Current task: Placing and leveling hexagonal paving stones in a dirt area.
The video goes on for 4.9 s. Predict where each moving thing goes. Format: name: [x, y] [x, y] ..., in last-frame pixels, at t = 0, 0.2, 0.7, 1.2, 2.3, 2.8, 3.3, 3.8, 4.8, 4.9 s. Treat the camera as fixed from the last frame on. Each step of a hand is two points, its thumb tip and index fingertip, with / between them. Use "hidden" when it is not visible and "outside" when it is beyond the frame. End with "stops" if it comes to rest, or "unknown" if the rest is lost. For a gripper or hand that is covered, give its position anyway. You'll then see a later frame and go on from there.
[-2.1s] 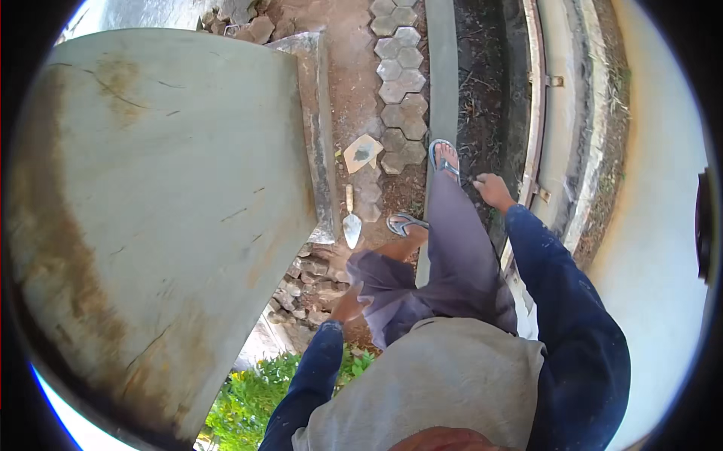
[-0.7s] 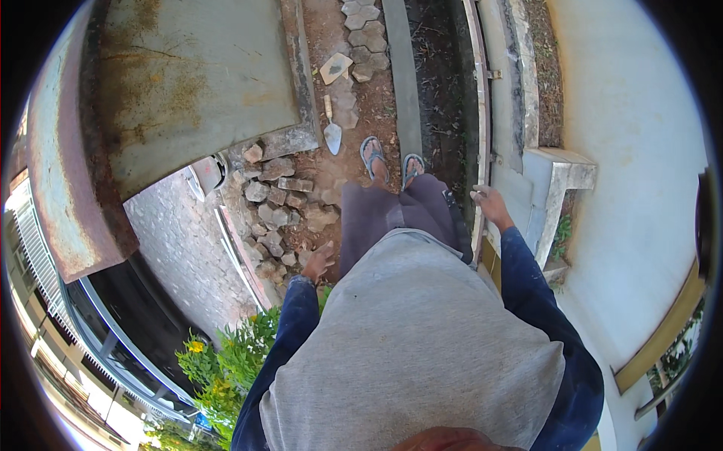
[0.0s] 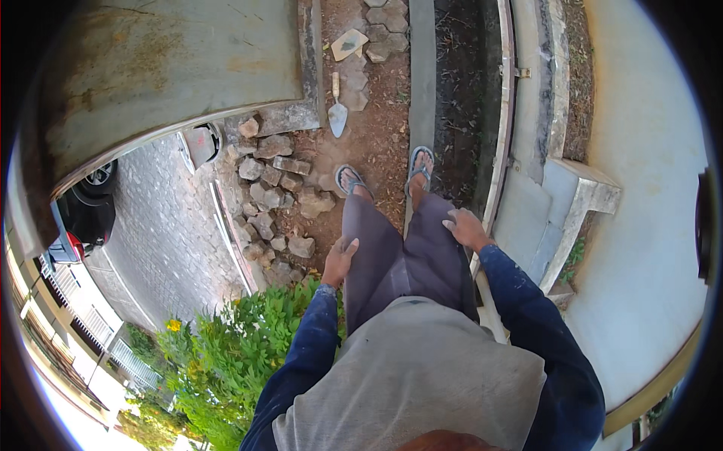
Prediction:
left hand: [355, 241]/[345, 236] [360, 193]/[351, 192] [401, 112]/[402, 109] [416, 116]/[410, 108] [405, 118]/[412, 115] [414, 108]/[410, 105] [380, 109]/[371, 96] [343, 121]/[331, 111] [291, 153]/[272, 158] [284, 157]/[262, 167]
right hand: [444, 222]/[451, 213] [433, 185]/[439, 181] [423, 109]/[427, 96] [419, 104]/[421, 90] [407, 114]/[416, 95] [412, 93]/[424, 77] [414, 91]/[426, 76] [415, 89]/[425, 74] [387, 73]/[388, 47] [387, 81]/[382, 64]

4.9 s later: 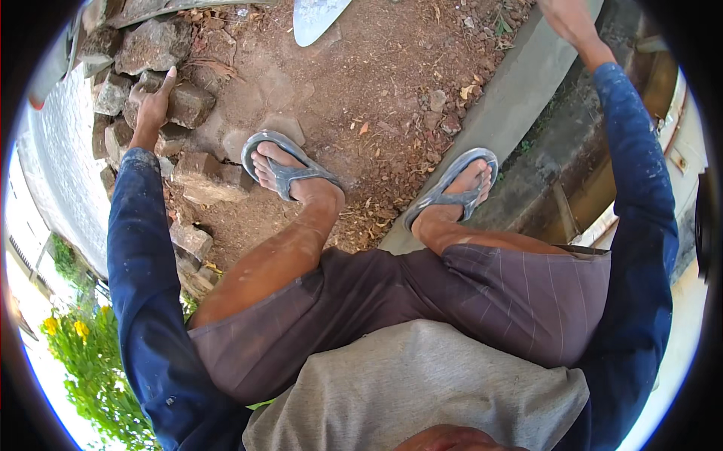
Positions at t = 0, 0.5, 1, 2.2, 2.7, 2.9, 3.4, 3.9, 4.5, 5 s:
grey three-hexagon paving stone: hidden hidden hidden [100, 112] [75, 172] [193, 146] [504, 40] outside outside outside
left hand: [175, 69]/[140, 86] [179, 77]/[138, 88] [185, 96]/[151, 91] [116, 129]/[108, 130] [75, 217]/[57, 187] [153, 204]/[156, 122] [439, 51]/[504, 33] [518, 12]/outside outside outside
right hand: outside [461, 100]/[471, 60] [360, 176]/[351, 142] [429, 121]/[426, 103] [393, 127]/[399, 117] [380, 112]/[366, 137] [535, 59]/[503, 37] outside outside/[533, 8] [482, 2]/[510, 6]

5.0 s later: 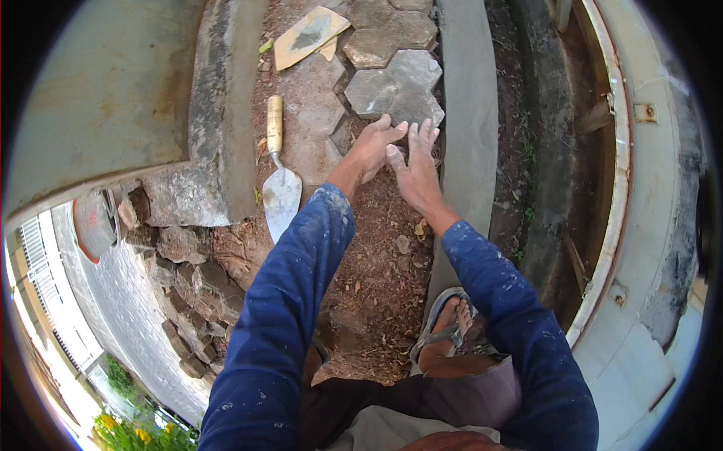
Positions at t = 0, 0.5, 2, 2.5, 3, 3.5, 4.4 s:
grey three-hexagon paving stone: hidden hidden [173, 345] [186, 304] [390, 184] [380, 167] [392, 166]
left hand: [401, 123]/[389, 119] [214, 283]/[211, 273] [171, 353]/[165, 360] [183, 350]/[152, 314] [337, 216]/[358, 177] [346, 211]/[350, 187] [382, 220]/[379, 190]
right hand: [386, 149]/[417, 125] [438, 229]/[437, 218] [436, 208]/[441, 185] [334, 236]/[334, 246] [435, 176]/[422, 168] [416, 162]/[410, 155] [404, 208]/[442, 179]

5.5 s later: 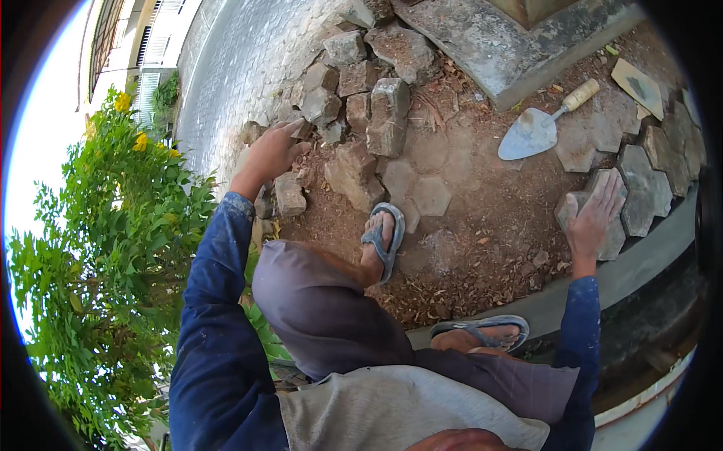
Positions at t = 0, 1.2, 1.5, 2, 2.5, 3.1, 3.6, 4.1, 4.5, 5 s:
grey three-hexagon paving stone: hidden [300, 126] [287, 161] [471, 225] [519, 260] [403, 198] stops
left hand: [307, 149]/[304, 120] [295, 146]/[286, 123] [273, 176]/[268, 136] [414, 218]/[477, 197] [482, 254]/[532, 247] [368, 211]/[401, 184] [375, 206]/[402, 179] stops
right hand: [571, 191]/[608, 171] [527, 259]/[533, 237] [535, 319]/[547, 304] [534, 266]/[531, 262] [531, 280]/[528, 272] [485, 253]/[500, 223] [481, 251]/[499, 217] [473, 253]/[495, 223] [466, 265]/[487, 239] [499, 254]/[512, 238]

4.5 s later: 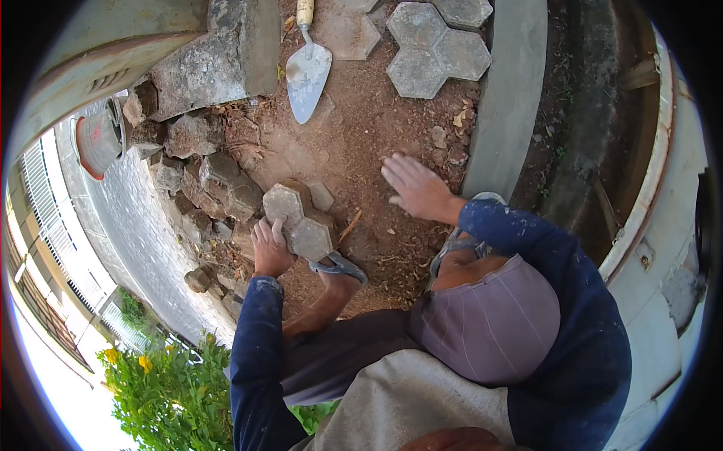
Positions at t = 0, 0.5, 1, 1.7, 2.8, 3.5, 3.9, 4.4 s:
grey three-hexagon paving stone: [296, 222] [297, 222] [296, 220] [295, 220] [418, 168] [422, 148] [436, 127] [436, 126]
left hand: [294, 248]/[281, 215] [293, 246]/[282, 214] [293, 248]/[282, 215] [293, 247]/[281, 214] [385, 199]/[391, 155] [389, 159]/[408, 131] [397, 142]/[416, 115] [398, 151]/[424, 91]
right hand: [394, 211]/[384, 176] [406, 174]/[399, 152] [405, 209]/[393, 176] [401, 221]/[394, 192] [434, 217]/[420, 207] [417, 190]/[408, 190] [434, 169]/[422, 167] [444, 164]/[430, 166]

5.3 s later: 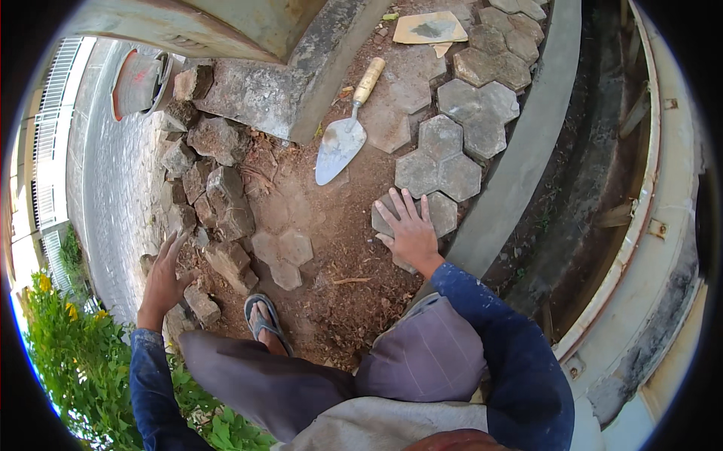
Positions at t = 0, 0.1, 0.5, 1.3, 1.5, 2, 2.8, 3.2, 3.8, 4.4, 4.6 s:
left hand: [194, 276]/[183, 234] [201, 289]/[186, 254] [204, 265]/[188, 252] [200, 227]/[201, 232] [201, 225]/[201, 229] [196, 219]/[196, 223] [308, 311]/[316, 287] [346, 301]/[360, 292] [375, 289]/[389, 267] [301, 348]/[316, 342] [351, 326]/[366, 313]
right hand: [381, 236]/[379, 201] [382, 234]/[380, 201] [393, 248]/[388, 201] [288, 280]/[287, 239] [287, 267]/[284, 238] [288, 256]/[306, 228] [335, 318]/[355, 297] [338, 314]/[353, 306] [314, 316]/[328, 299] [351, 319]/[372, 311] [328, 327]/[347, 317]

